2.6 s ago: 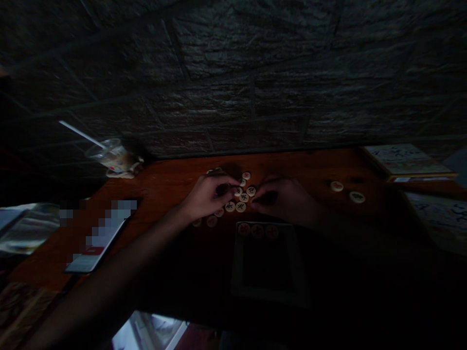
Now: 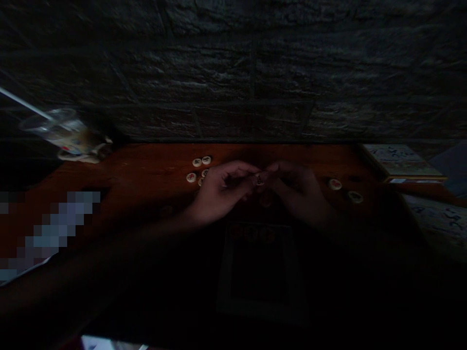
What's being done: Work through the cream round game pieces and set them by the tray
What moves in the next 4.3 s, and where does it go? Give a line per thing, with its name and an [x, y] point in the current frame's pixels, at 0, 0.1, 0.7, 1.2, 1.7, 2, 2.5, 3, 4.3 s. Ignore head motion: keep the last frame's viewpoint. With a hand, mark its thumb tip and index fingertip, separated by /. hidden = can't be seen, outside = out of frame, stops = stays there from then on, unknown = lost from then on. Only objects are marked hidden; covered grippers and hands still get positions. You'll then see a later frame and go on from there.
left hand: [261, 179]/[262, 175] [259, 177]/[261, 174] [263, 189]/[266, 175] [261, 179]/[262, 173] [266, 187]/[261, 178] [265, 189]/[264, 174] [263, 183]/[263, 170] stops
right hand: [257, 175]/[261, 182] [257, 176]/[261, 181] [254, 181]/[263, 184] [255, 180]/[260, 182] [254, 181]/[260, 187] [254, 182]/[258, 182] [255, 180]/[259, 181] [253, 187]/[259, 182] [255, 181]/[261, 188]

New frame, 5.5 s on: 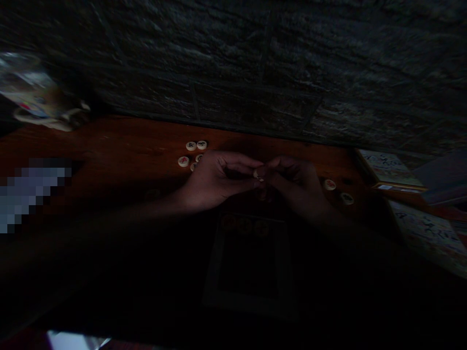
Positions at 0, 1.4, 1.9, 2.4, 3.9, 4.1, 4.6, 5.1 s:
cream round game piece with dark character: [260, 174] [259, 171] [257, 172] [258, 173] [259, 169] [258, 166] [258, 164] [256, 167]
left hand: [266, 185]/[268, 168] [264, 173]/[265, 163] [266, 179]/[266, 167] [265, 174]/[267, 167] [264, 175]/[260, 160] [263, 175]/[259, 160] [260, 174]/[256, 158] [260, 166]/[256, 161]
right hand: [256, 169]/[260, 178] [251, 181]/[258, 175] [255, 171]/[259, 179] [257, 165]/[259, 178] [258, 166]/[246, 163] [256, 168]/[250, 157] [256, 167]/[253, 175] [252, 177]/[252, 168]

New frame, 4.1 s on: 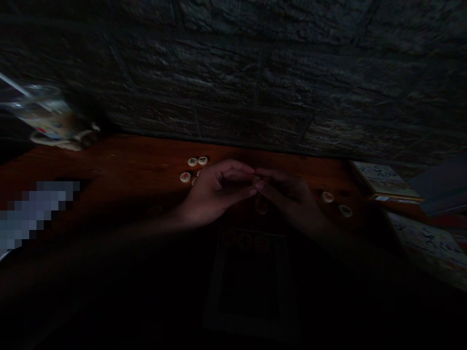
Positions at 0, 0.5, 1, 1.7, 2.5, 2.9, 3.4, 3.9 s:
left hand: [261, 190]/[256, 176] [258, 189]/[254, 173] [258, 182]/[254, 177] [259, 185]/[260, 186] [257, 183]/[259, 190] [258, 185]/[260, 190] [259, 186]/[259, 193] [259, 188]/[258, 194]
right hand: [254, 184]/[248, 173] [254, 183]/[252, 190] [251, 193]/[251, 183] [250, 197]/[249, 175] stops

